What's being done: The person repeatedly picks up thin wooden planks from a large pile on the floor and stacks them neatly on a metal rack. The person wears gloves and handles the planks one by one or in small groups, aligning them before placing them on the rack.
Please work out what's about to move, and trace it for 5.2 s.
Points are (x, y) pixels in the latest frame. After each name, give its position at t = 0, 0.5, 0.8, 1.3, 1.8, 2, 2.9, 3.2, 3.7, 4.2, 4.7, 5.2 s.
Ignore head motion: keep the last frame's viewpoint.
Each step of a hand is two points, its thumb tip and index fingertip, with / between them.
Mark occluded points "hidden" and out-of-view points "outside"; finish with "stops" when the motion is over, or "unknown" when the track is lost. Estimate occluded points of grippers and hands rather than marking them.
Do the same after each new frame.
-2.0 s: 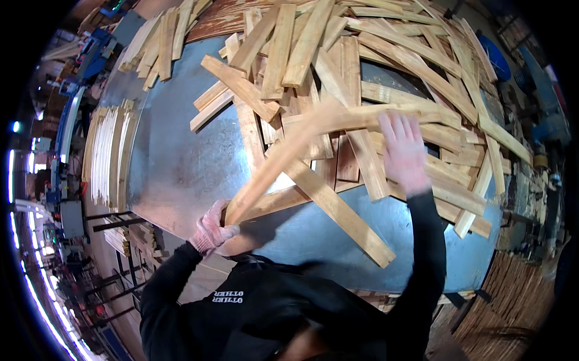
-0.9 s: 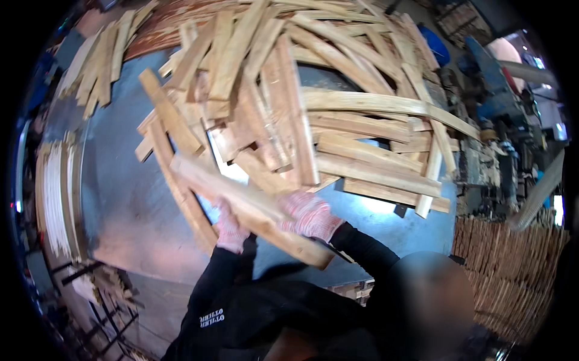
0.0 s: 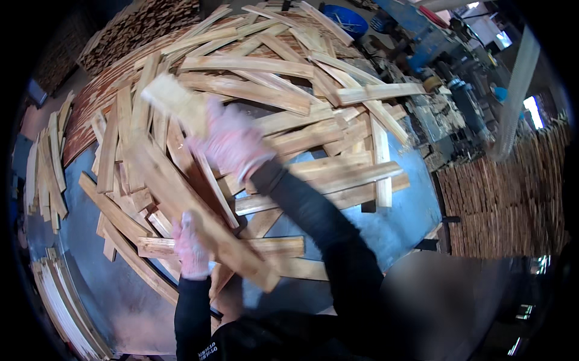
bundle of wooden planks: (204, 212) (249, 224) (246, 214) (250, 208) (235, 185) (250, 182) (128, 301) (142, 292) (143, 297) (146, 306) (137, 303) (144, 313)
light wooden plank: (222, 248) (222, 248) (222, 248) (222, 248) (222, 248) (222, 248) (222, 248) (222, 248) (205, 230) (144, 305) (136, 307) (128, 307)
pale wooden plank: (194, 113) (255, 211) (256, 200) hidden hidden hidden hidden hidden hidden hidden hidden hidden
pale wooden plank: (303, 135) (337, 100) (296, 116) (264, 173) hidden hidden hidden hidden hidden hidden hidden hidden
whitish wooden plank: (380, 92) (380, 92) (380, 92) (396, 88) (319, 144) (295, 195) hidden hidden hidden hidden hidden hidden
tan wooden plank: hidden hidden hidden hidden hidden (209, 154) (209, 161) (150, 284) (146, 290) (146, 290) (143, 295) (130, 299)
yellowish wooden plank: hidden hidden hidden hidden hidden hidden hidden hidden hidden hidden (191, 157) (209, 155)
left hand: (185, 221)/(184, 211) (231, 215)/(229, 208) (227, 204)/(227, 199) (250, 202)/(240, 194) (259, 196)/(226, 184) (271, 202)/(236, 191) (144, 316)/(118, 313) (154, 309)/(134, 311) (163, 317)/(137, 318) (175, 325)/(149, 329) (162, 326)/(145, 330) (173, 318)/(168, 304)
right hand: (198, 142)/(220, 107) (347, 100)/(344, 81) (303, 146)/(307, 126) (363, 99)/(361, 81) (267, 95)/(263, 90) (257, 167)/(269, 138) (213, 163)/(224, 146) (176, 286)/(180, 278) (253, 266)/(252, 236) (178, 303)/(171, 279) (173, 313)/(162, 279) (218, 159)/(220, 131)

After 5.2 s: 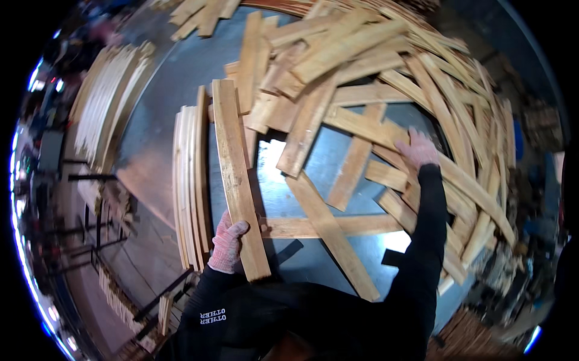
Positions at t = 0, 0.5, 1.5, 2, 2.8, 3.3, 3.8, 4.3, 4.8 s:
bundle of wooden planks: (192, 180) (192, 180) (192, 180) (192, 180) (192, 180) (192, 180) (192, 162) (198, 155) (218, 216)
tan wooden plank: (237, 176) (220, 190) (199, 203) (172, 23) hidden hidden hidden hidden hidden
yellowish wooden plank: (394, 137) (318, 178) (207, 185) (170, 24) hidden hidden hidden hidden hidden
golden wooden plank: hidden (243, 60) (243, 60) (243, 60) (183, 85) (164, 157) (199, 168) hidden hidden
golden wooden plank: hidden hidden (254, 58) (254, 58) (254, 77) (209, 171) (243, 138) outside (409, 331)
left hand: (247, 225)/(249, 207) (230, 201)/(237, 193) (230, 239)/(235, 216) (166, 52)/(161, 57) (180, 128)/(170, 123) (165, 183)/(166, 181) (205, 195)/(188, 169) (211, 169)/(195, 153) (235, 215)/(232, 207)
right hand: (397, 147)/(412, 130) (372, 227)/(375, 202) (242, 254)/(245, 233) (274, 166)/(294, 142) (232, 154)/(262, 132) (229, 259)/(243, 251) (226, 225)/(235, 210) (361, 360)/(357, 359) (386, 325)/(387, 323)

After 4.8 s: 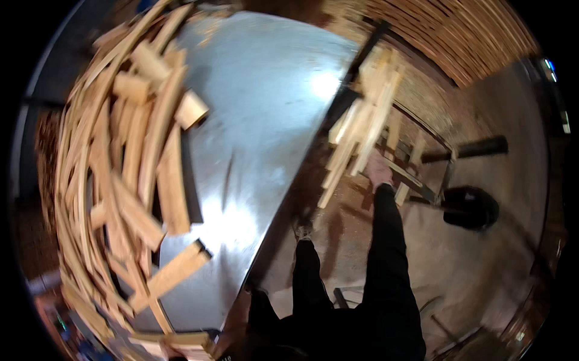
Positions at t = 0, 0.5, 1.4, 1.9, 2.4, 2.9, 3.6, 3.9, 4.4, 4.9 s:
bundle of wooden planks: (172, 343) (154, 354) (159, 357) (159, 357) (159, 357) (158, 355) (163, 358) (156, 354) (162, 353) (162, 353)
light wooden plank: hidden (152, 297) (140, 309) (151, 330) (152, 342) (147, 356) hidden hidden hidden hidden
tan wooden plank: hidden (101, 278) (90, 248) (74, 225) (156, 341) (148, 353) hidden hidden hidden hidden
knotty wooden plank: hidden hidden hidden (156, 310) (156, 310) (146, 326) (156, 343) hidden hidden hidden
brownish wooden plank: hidden hidden (112, 294) (112, 294) (112, 294) (112, 294) (137, 330) (157, 342) hidden hidden
pale wooden plank: hidden hidden hidden hidden hidden hidden hidden hidden (94, 237) (108, 259)
left hand: (171, 333)/(172, 331) (167, 355)/(161, 360) (140, 312)/(141, 302) (159, 340)/(164, 334) (174, 350)/(173, 353) (173, 360)/outside (183, 355)/(178, 358) (175, 358)/outside (153, 349)/(141, 346) (127, 294)/(132, 282)
right hand: (372, 156)/(372, 151) (151, 286)/(135, 273) (100, 247)/(86, 242) (65, 215)/(57, 210) (158, 344)/(163, 338) (143, 337)/(131, 321) (141, 329)/(133, 314) (166, 342)/(167, 336) (94, 252)/(86, 233) (90, 229)/(81, 207)

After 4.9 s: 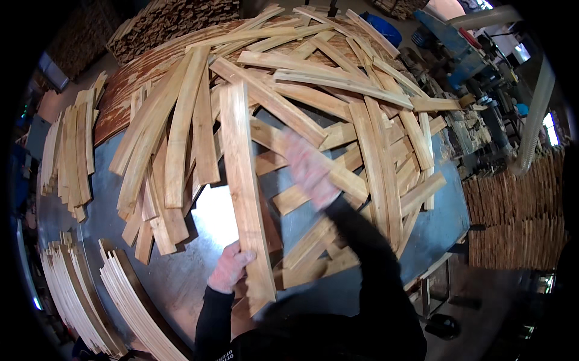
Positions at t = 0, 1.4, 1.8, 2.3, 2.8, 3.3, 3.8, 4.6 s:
pale wooden plank: (244, 194) (240, 216) (239, 210) (261, 206) (184, 274) (209, 294) (200, 301) (200, 244)
small bunch of wooden planks: hidden (305, 194) (272, 203) (279, 199) (205, 275) (222, 285) (226, 270) (238, 233)
whitish wooden plank: (425, 104) (425, 104) (396, 105) (287, 195) (212, 285) hidden hidden hidden
left hand: (249, 252)/(253, 241) (253, 249)/(249, 244) (276, 245)/(268, 236) (289, 237)/(269, 228) (242, 315)/(210, 298) (223, 327)/(207, 318) (229, 352)/(215, 331) (256, 284)/(220, 258)
right hand: (282, 156)/(293, 125) (303, 162)/(309, 150) (367, 98)/(375, 97) (296, 212)/(301, 186) (233, 313)/(226, 265) (244, 307)/(233, 299) (245, 320)/(229, 302) (249, 279)/(240, 253)

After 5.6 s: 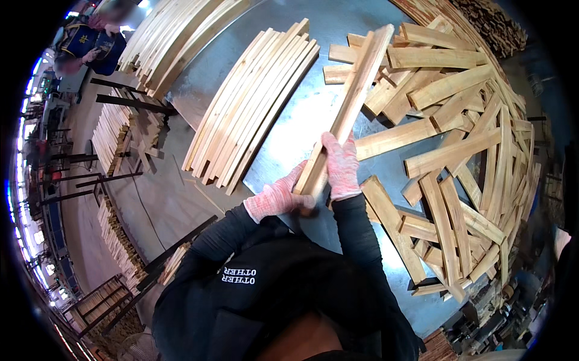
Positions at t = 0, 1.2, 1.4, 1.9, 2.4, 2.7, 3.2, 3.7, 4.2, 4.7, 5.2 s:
bundle of wooden planks: (246, 104) (246, 104) (246, 104) (252, 95) outside (228, 30) (196, 57) (174, 47) (177, 56) (168, 48) (170, 47)
pale wooden plank: (403, 135) (403, 135) (390, 125) (392, 133) (392, 133) (392, 133) (392, 133) hidden hidden hidden hidden
small bunch of wooden planks: (348, 113) (287, 38) outside outside hidden hidden hidden hidden hidden hidden hidden
tan wooden plank: hidden hidden hidden hidden hidden hidden (268, 41) (268, 41) (268, 41) (268, 41) (290, 64)
long wooden plank: hidden hidden hidden hidden hidden hidden hidden hidden (178, 59) (169, 47) (169, 50)
left hand: (311, 197)/(306, 163) (276, 91)/(274, 88) outside (248, 75)/(243, 59) outside (198, 35)/(207, 29) (174, 72)/(174, 69) (140, 65)/(132, 63) (125, 106)/(135, 103) (142, 104)/(140, 97) (140, 104)/(131, 91)
right hand: (324, 137)/(342, 126) (292, 153)/(301, 137) (318, 148)/(329, 132) (277, 82)/(306, 76) outside (253, 48)/(275, 34) (185, 86)/(219, 73) (203, 6)/(210, 4) (205, 3)/outside outside (316, 85)/(328, 60)

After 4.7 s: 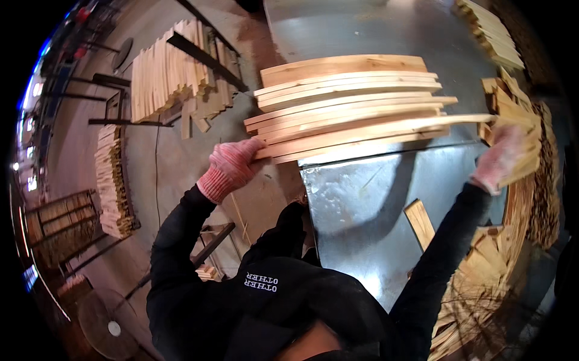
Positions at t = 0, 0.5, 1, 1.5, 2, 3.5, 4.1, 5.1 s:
tan wooden plank: (423, 230) (421, 229) (408, 237) (408, 237) (408, 237) (408, 237) (394, 286) (389, 255)
tan wooden plank: hidden hidden hidden hidden hidden (423, 280) (423, 280) (398, 246)
left hand: (262, 163)/(263, 144) (255, 152)/(248, 119) (254, 86)/(258, 89) (230, 77)/(242, 85) (264, 152)/(274, 143) (188, 85)/(188, 81) (378, 275)/(377, 271) (351, 248)/(351, 245)
right hand: (499, 125)/(503, 121) (419, 253)/(440, 239) (369, 178)/(398, 166) (351, 116)/(344, 91) (382, 106)/(372, 74) (365, 196)/(394, 204) (380, 286)/(389, 276) (387, 253)/(399, 248)

